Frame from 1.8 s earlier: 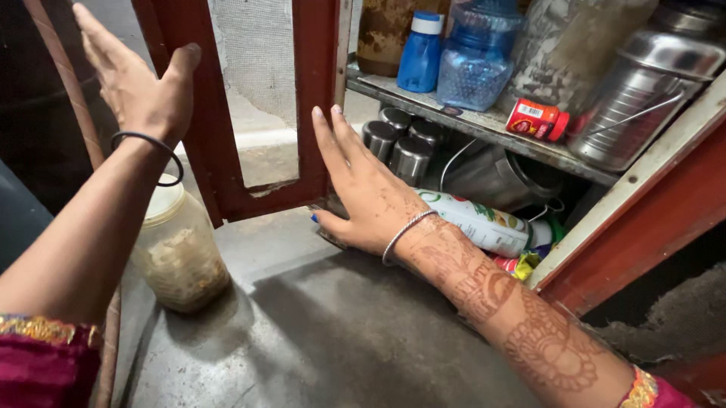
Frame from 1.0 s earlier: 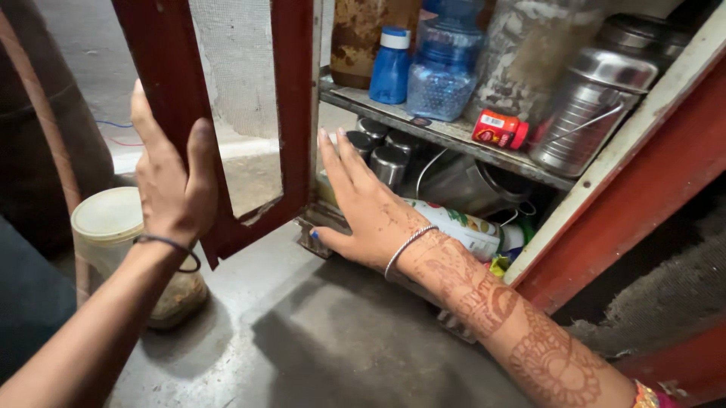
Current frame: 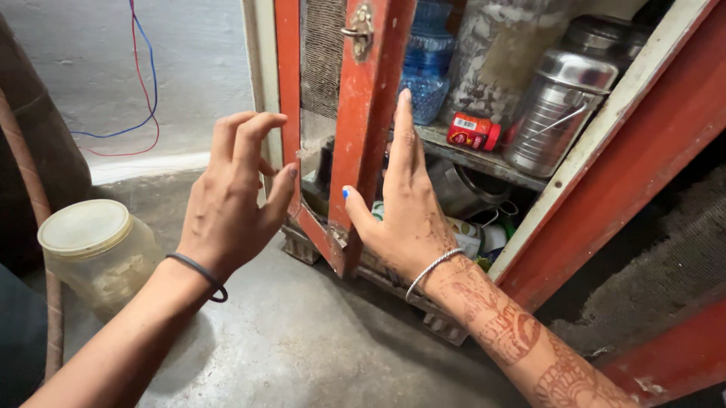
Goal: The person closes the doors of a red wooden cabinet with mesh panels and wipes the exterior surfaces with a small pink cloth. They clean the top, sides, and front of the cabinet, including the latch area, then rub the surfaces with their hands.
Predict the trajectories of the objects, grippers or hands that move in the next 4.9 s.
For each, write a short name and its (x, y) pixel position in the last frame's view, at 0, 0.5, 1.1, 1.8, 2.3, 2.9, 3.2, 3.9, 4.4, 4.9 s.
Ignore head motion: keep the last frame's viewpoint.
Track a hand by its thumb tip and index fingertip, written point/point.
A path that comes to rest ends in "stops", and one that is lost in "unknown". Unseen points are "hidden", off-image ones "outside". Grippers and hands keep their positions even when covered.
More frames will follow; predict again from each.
red mesh-panel cabinet door with latch loop: (338, 119) (359, 107) (368, 90) (398, 101) (403, 104) outside stops
red mesh-panel cabinet door with hasp: (647, 255) (647, 255) (647, 255) (647, 255) (647, 255) (647, 255) (647, 255) (647, 255) outside outside
left hand: (291, 168)/(278, 117) (332, 182)/(308, 111) (385, 186)/(348, 128) (427, 199)/(405, 151) (430, 205)/(403, 156) (631, 301)/outside outside outside outside outside
right hand: (348, 192)/(415, 89) (358, 191)/(426, 90) (400, 209)/(406, 137) (446, 231)/(449, 166) (472, 243)/(486, 170) (714, 316)/outside outside outside outside outside

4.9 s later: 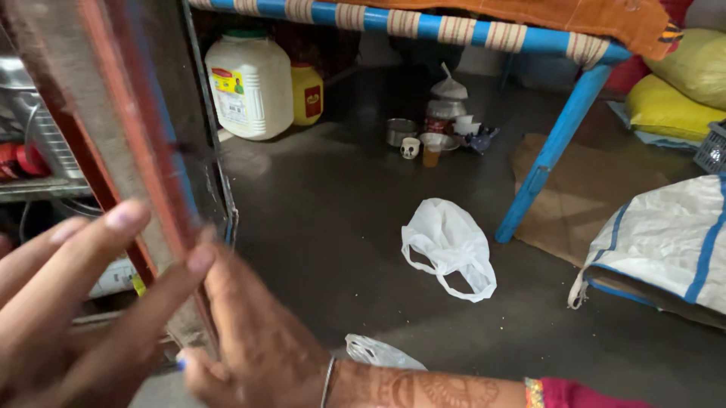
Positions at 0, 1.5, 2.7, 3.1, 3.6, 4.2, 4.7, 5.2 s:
red mesh-panel cabinet door with hasp: (125, 147) outside outside outside outside outside outside (9, 261)
left hand: (161, 307)/(193, 266) outside outside outside outside outside outside outside
right hand: (184, 354)/(216, 235) outside outside outside outside outside (21, 357)/outside (151, 330)/(102, 316)

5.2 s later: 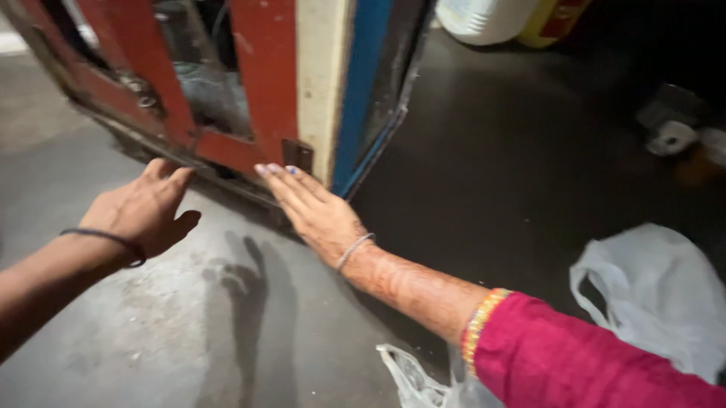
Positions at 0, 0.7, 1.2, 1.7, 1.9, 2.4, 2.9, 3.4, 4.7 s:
left hand: (195, 216)/(188, 170) (223, 199)/(227, 183) (245, 195)/(241, 182) (211, 191)/(213, 184) (234, 185)/(227, 178) (241, 184)/(233, 182) (242, 181)/(235, 183) (233, 166)/(234, 172) (224, 159)/(224, 170)
right hand: (302, 214)/(276, 175) (281, 211)/(260, 169) (277, 190)/(263, 155) (266, 181)/(243, 147) (266, 181)/(242, 146) (267, 183)/(248, 150) (268, 183)/(249, 150) (265, 179)/(247, 145) (265, 177)/(234, 142)

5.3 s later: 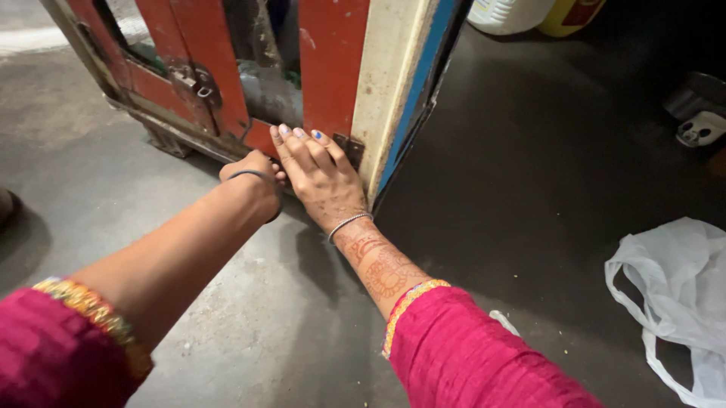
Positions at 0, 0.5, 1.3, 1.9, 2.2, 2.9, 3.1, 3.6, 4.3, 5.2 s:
left hand: (259, 152)/(270, 163) (250, 154)/(253, 170) (183, 137)/(199, 147) (97, 38)/(113, 43) outside outside outside outside outside outside
right hand: (293, 164)/(276, 128) (295, 170)/(272, 132) (290, 174)/(267, 126) (215, 108)/(186, 7) (148, 42)/outside outside outside outside outside outside

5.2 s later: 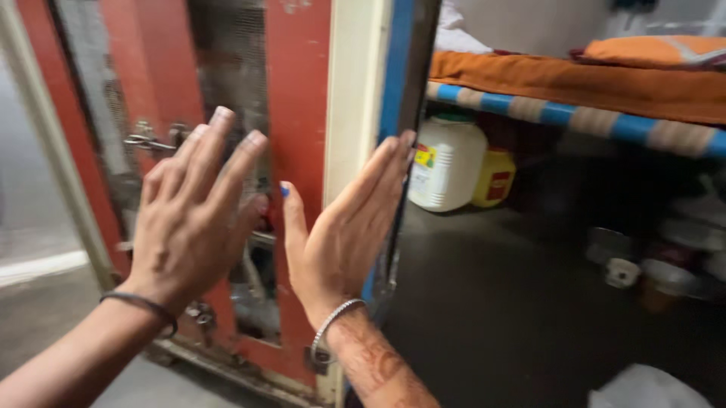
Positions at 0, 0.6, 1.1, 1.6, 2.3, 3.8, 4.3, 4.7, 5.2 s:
left hand: (252, 198)/(243, 137) (309, 227)/(283, 161) (302, 240)/(290, 164) (112, 150)/(96, 104) outside outside outside outside outside
right hand: (285, 184)/(388, 137) (343, 165)/(379, 128) (346, 169)/(401, 126) (66, 78)/outside outside outside outside outside outside

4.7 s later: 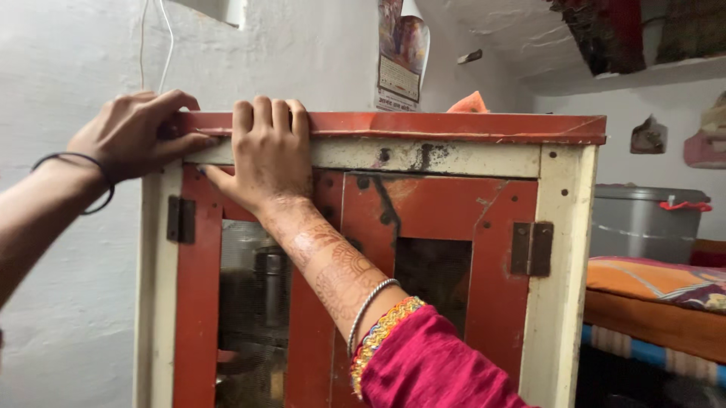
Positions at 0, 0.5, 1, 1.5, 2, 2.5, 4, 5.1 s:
left hand: (212, 144)/(191, 115) (212, 143)/(176, 119) (199, 140)/(160, 109) (204, 145)/(159, 128) (389, 143)/(359, 101) (388, 150)/(359, 124) (398, 93)/(354, 105) (453, 69)/(438, 69)
right hand: (214, 168)/(252, 112) (207, 175)/(247, 115) (189, 180)/(244, 107) (223, 163)/(252, 90) (458, 168)/(548, 107) (568, 182)/(573, 203) (526, 123)/(546, 100) (517, 145)/(524, 123)

